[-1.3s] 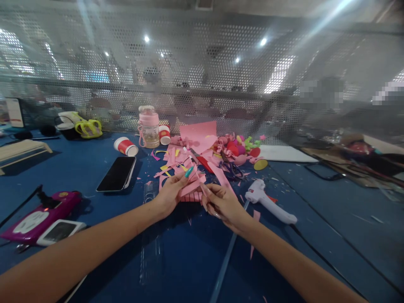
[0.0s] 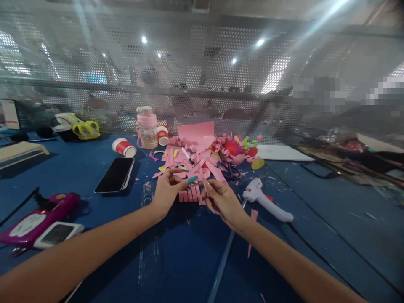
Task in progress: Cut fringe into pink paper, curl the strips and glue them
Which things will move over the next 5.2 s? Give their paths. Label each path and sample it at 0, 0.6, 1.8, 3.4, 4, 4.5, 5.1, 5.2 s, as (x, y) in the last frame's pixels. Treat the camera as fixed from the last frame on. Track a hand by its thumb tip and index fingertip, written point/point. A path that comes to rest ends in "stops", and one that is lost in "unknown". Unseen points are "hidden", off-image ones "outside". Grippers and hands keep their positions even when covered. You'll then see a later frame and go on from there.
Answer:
white hot glue gun: (256, 191) (256, 191) (256, 191) (250, 159) (237, 177) (234, 179) stops
pink paper strip: (196, 178) (194, 177) (189, 182) (187, 181) stops
left hand: (191, 180)/(183, 171) (193, 181)/(182, 171) (198, 185)/(200, 190) (195, 181)/(188, 175) (197, 186)/(186, 178) stops
right hand: (204, 182)/(200, 186) (202, 183)/(198, 186) (197, 187)/(192, 192) (248, 169)/(247, 174) (222, 188)/(223, 190) (220, 190)/(219, 190) (220, 192)/(229, 199) (220, 191)/(229, 199)

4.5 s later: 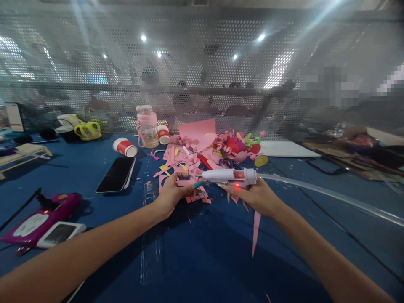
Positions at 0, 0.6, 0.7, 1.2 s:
right hand: (223, 188)/(221, 188) (223, 190)/(232, 197) (222, 189)/(232, 197) (223, 188)/(226, 191)

